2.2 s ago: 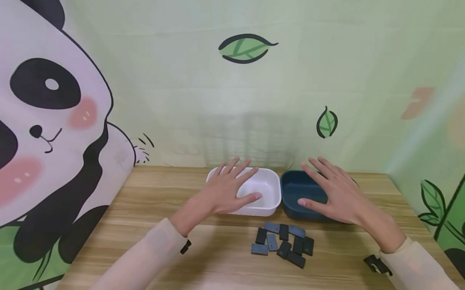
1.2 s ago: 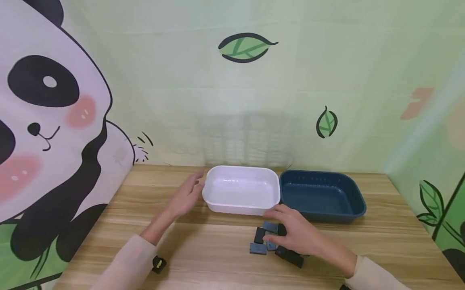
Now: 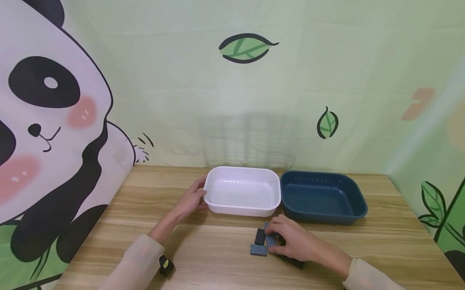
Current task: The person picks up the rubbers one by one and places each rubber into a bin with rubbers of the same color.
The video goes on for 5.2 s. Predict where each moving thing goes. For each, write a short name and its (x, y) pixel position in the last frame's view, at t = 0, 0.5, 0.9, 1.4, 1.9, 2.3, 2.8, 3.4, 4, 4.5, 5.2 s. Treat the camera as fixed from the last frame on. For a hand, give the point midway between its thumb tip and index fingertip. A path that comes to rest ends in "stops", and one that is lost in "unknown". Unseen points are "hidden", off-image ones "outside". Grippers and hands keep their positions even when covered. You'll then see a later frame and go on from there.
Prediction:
blue rubber: (271, 241) (270, 242) (269, 235) (252, 206) (238, 192) (232, 188) stops
right hand: (261, 235) (262, 236) (260, 228) (246, 202) (233, 188) (228, 184) (224, 184) (225, 185) (232, 182) (255, 209) (264, 223)

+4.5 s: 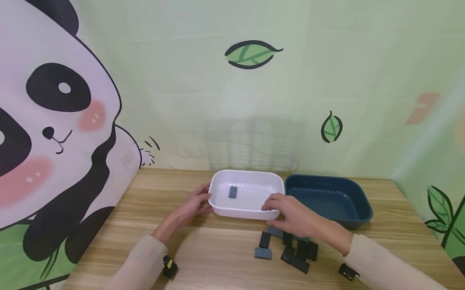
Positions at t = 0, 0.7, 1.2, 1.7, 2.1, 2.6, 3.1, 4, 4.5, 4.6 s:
blue rubber: (275, 231) (275, 231) (273, 235) (274, 235) (274, 236) (273, 235) (265, 219) (249, 187) (249, 192) (249, 192)
right hand: (259, 212) (268, 226) (268, 229) (267, 226) (266, 228) (267, 228) (260, 215) (246, 183) (246, 187) (246, 187)

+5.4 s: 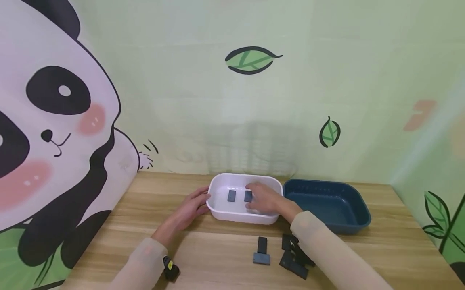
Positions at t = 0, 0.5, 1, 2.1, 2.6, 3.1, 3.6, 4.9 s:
blue rubber: (262, 259) (262, 259) (262, 259) (261, 258) (258, 261) (256, 260) (245, 225) (230, 207)
right hand: (242, 192) (244, 205) (250, 244) (256, 250) (251, 254) (251, 251) (242, 220) (230, 202)

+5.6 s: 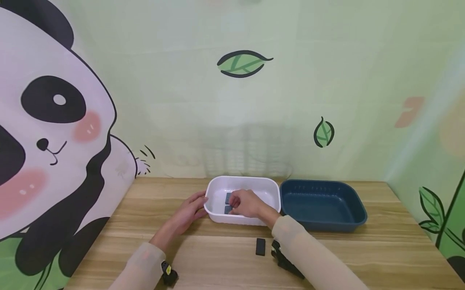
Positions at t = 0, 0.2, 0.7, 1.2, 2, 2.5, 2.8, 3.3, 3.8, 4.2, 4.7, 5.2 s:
right hand: (227, 204) (228, 205) (227, 205) (227, 204) (256, 210) (286, 230) (297, 237) (295, 237) (291, 239) (286, 238) (285, 237) (281, 233)

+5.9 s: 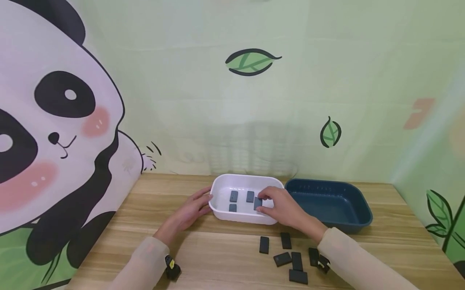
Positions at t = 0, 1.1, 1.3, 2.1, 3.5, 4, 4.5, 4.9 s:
blue rubber: (258, 204) (247, 208) stops
left hand: (212, 188) (212, 188) (212, 188) (212, 188) (235, 181) (258, 210) (264, 233) (262, 236)
right hand: (252, 199) (243, 203) (243, 204) (243, 203) (267, 182) (307, 179) (346, 182) (349, 189)

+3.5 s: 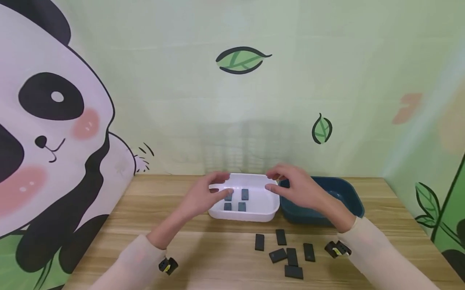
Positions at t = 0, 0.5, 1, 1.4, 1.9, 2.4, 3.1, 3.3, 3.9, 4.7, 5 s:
black rubber: (259, 242) (259, 242) (259, 242) (259, 242) (259, 242) (259, 242) (260, 243) (261, 243) (286, 198) (297, 189) (296, 191)
left hand: (229, 180) (252, 208) (259, 231) (257, 234) (257, 235) (257, 236) (257, 235) (259, 235) (282, 194) (293, 186) (293, 188)
right hand: (260, 180) (299, 176) (338, 177) (341, 184) (343, 187) stops

